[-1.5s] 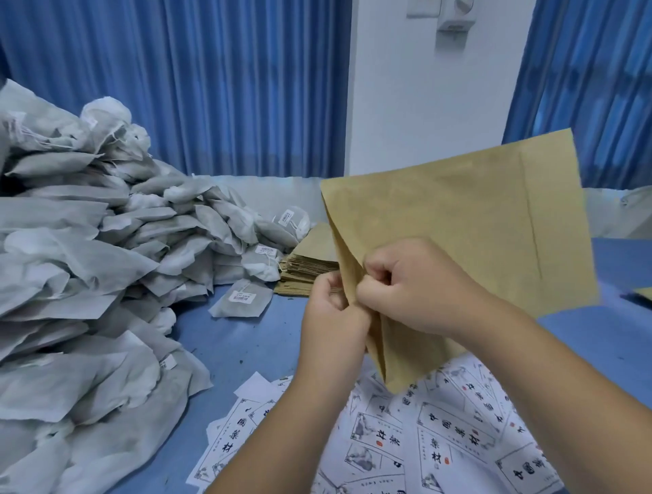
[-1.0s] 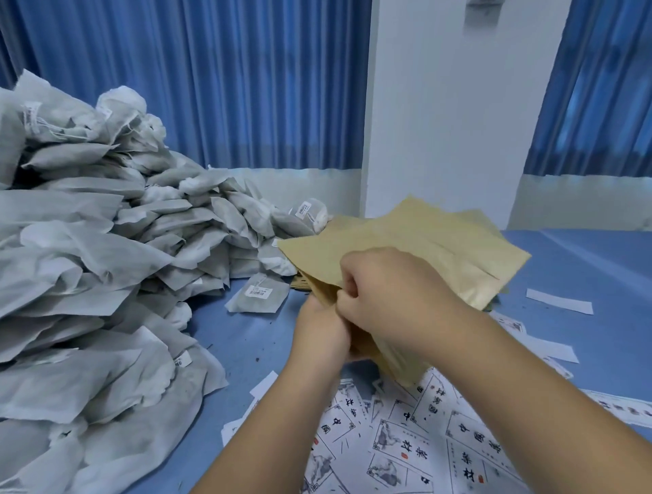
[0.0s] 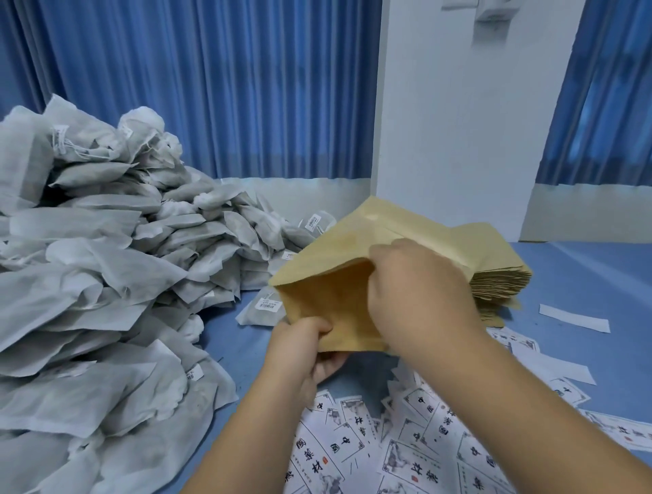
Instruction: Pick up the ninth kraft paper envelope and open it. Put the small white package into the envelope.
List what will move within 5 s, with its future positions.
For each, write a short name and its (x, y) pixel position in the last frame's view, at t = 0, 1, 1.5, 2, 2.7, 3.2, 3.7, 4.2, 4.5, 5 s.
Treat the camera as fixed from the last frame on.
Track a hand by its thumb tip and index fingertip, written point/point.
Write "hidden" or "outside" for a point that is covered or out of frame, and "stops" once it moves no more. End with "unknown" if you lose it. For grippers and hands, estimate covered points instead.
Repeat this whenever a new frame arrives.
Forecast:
kraft paper envelope: (372, 265) (376, 281) (383, 281) (387, 281) (402, 277) (388, 277) (397, 277) (394, 268) (382, 267) (382, 264)
small white package: (117, 268) (117, 268) (117, 268) (134, 280) (347, 313) (382, 311) (378, 314) (385, 302) (364, 290) (332, 271)
left hand: (329, 328)/(321, 312) (327, 294)/(312, 284) (128, 275)/(119, 226) (151, 297)/(130, 270) (315, 326)/(329, 303) (376, 304)/(362, 301) (407, 319)/(392, 299) (352, 315)/(367, 319) (346, 315)/(356, 305) (378, 304)/(381, 312)
right hand: (384, 265)/(380, 272) (381, 279)/(351, 273) (385, 288)/(362, 287) (387, 290)/(362, 287) (396, 285)/(375, 278) (392, 285)/(364, 285) (404, 281)/(376, 278) (407, 277)/(386, 279) (392, 270)/(367, 274) (382, 274)/(355, 267)

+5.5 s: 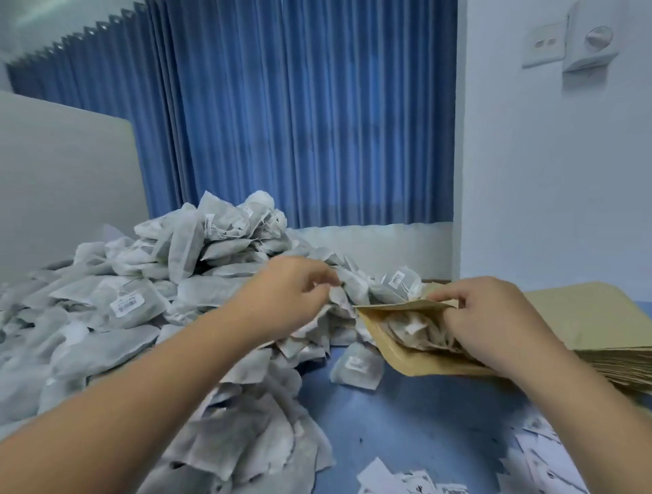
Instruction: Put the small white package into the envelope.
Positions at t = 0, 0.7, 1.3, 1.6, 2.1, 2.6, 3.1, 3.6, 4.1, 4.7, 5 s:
kraft paper envelope: (453, 334) (427, 316) (433, 315) (429, 317) (435, 315) (452, 319) (452, 326) (432, 323) (419, 313) (413, 324) (418, 324)
small white package: (264, 210) (264, 210) (260, 209) (265, 217) (330, 233) (430, 329) (435, 341) (419, 329) (417, 320) (394, 325) (394, 325)
left hand: (325, 285)/(343, 286) (283, 228)/(275, 210) (261, 230)/(257, 221) (253, 220)/(258, 216) (315, 228)/(318, 233) (420, 346)/(417, 336) (426, 332)/(431, 320) (416, 336)/(417, 320) (419, 322)/(431, 309) (256, 230)/(254, 208) (241, 234)/(226, 232)
right hand: (451, 316)/(417, 312) (403, 312)/(383, 302) (406, 309)/(382, 299) (406, 311)/(381, 300) (424, 298)/(397, 285) (429, 297)/(408, 294) (418, 302)/(390, 297) (410, 292)/(393, 287) (419, 282)/(399, 278) (409, 294)/(390, 285) (407, 296)/(387, 293)

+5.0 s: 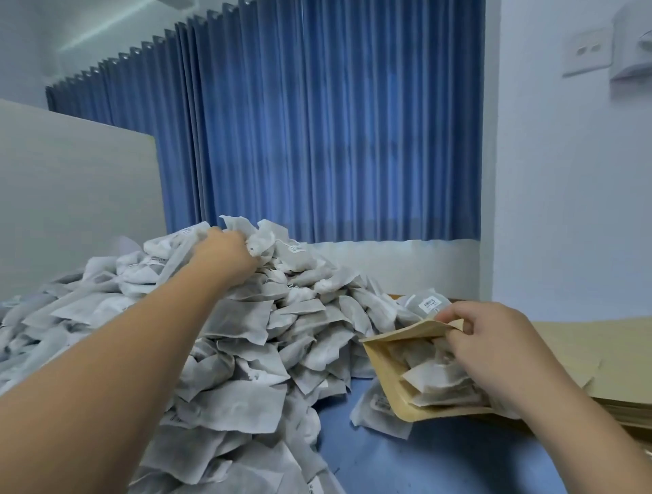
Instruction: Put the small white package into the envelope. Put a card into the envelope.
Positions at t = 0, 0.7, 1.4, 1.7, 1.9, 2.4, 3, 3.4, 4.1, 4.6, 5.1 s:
kraft paper envelope: (469, 369) (472, 363) (491, 374) (484, 364) (502, 356) (508, 338) (516, 360) (566, 353) (625, 374) (638, 396) outside
small white package: (253, 244) (326, 247) (469, 366) (477, 354) (493, 375) (510, 364) (498, 368) (508, 396) (579, 362) outside outside
left hand: (258, 252)/(243, 250) (309, 240)/(316, 240) (441, 349)/(435, 355) (456, 359)/(444, 357) (479, 365)/(472, 370) (524, 391)/(501, 366) (448, 325)/(454, 306) (494, 344)/(490, 362) (540, 336)/(562, 307) (526, 347)/(544, 324) (579, 374)/(591, 355)
right hand: (452, 332)/(429, 328) (455, 330)/(434, 322) (465, 329)/(447, 328) (476, 320)/(449, 317) (485, 322)/(455, 322) (510, 311)/(476, 306) (517, 311)/(491, 314) (536, 407)/(494, 372) (603, 470)/(567, 423) (632, 487)/(560, 470) outside

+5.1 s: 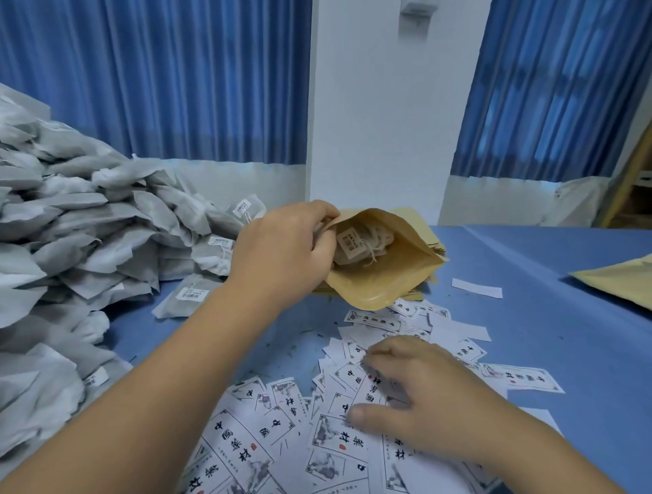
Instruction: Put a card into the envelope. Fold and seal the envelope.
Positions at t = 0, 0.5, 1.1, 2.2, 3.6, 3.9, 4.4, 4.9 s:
kraft paper envelope: (379, 255) (382, 262) (383, 264) (379, 239) (366, 257) (336, 291) (300, 438) (301, 430)
left hand: (326, 227)/(337, 214) (331, 236)/(343, 223) (334, 239)/(345, 228) (327, 223)/(346, 203) (312, 241)/(333, 224) (242, 311)/(278, 272) outside/(262, 488) outside/(323, 488)
right hand: (348, 415)/(360, 366) (350, 406)/(360, 372) (323, 433)/(341, 404) (356, 279)/(343, 264) (409, 292)/(399, 285) (409, 325)/(393, 313) (389, 490)/outside outside

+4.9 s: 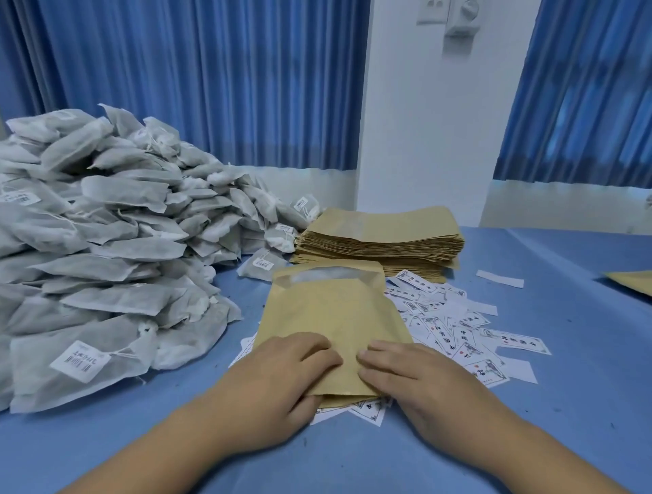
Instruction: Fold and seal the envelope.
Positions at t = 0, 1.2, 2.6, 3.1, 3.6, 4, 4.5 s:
kraft paper envelope: (332, 328) (331, 316) (330, 316) (333, 313) (331, 318) (330, 318) (339, 311)
left hand: (320, 393)/(343, 362) (287, 362)/(289, 362) (289, 384)/(287, 377) (324, 385)/(320, 377) (349, 357)/(335, 368) (349, 360)/(339, 364) (302, 342)/(289, 350)
right hand: (387, 376)/(360, 369) (400, 352)/(390, 353) (393, 368)/(397, 373) (389, 360)/(395, 369) (383, 358)/(393, 370) (391, 357)/(398, 366) (404, 351)/(409, 349)

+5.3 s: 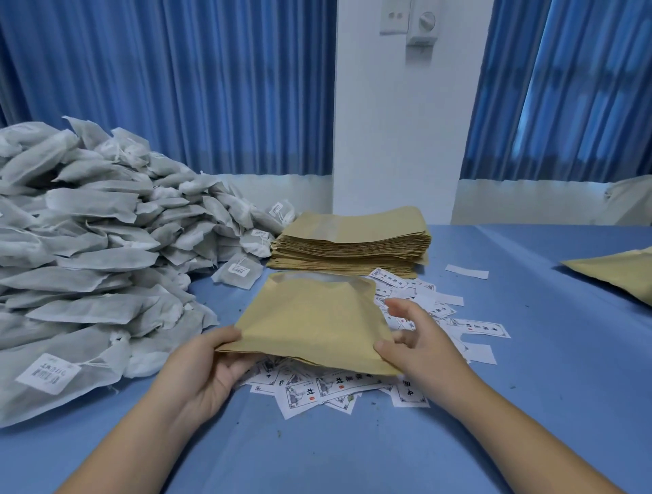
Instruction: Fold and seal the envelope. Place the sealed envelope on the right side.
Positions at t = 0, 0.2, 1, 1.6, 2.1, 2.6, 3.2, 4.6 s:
kraft paper envelope: (314, 321) (330, 320) (621, 267) outside stops
kraft paper envelope: (354, 225) (354, 225) (354, 225) (354, 225) (354, 225) (354, 225) (351, 228) (368, 235)
left hand: (244, 336)/(256, 328) (264, 351)/(279, 324) (526, 280)/(542, 258) (556, 278)/(564, 273) (423, 261)/(432, 256) (311, 286)/(320, 282) (308, 278)/(319, 279) (343, 253)/(346, 264)
right hand: (374, 341)/(381, 299) (391, 341)/(396, 300) outside outside (477, 267)/(476, 267) (376, 256)/(370, 247) (418, 248)/(400, 238) (365, 265)/(357, 263)

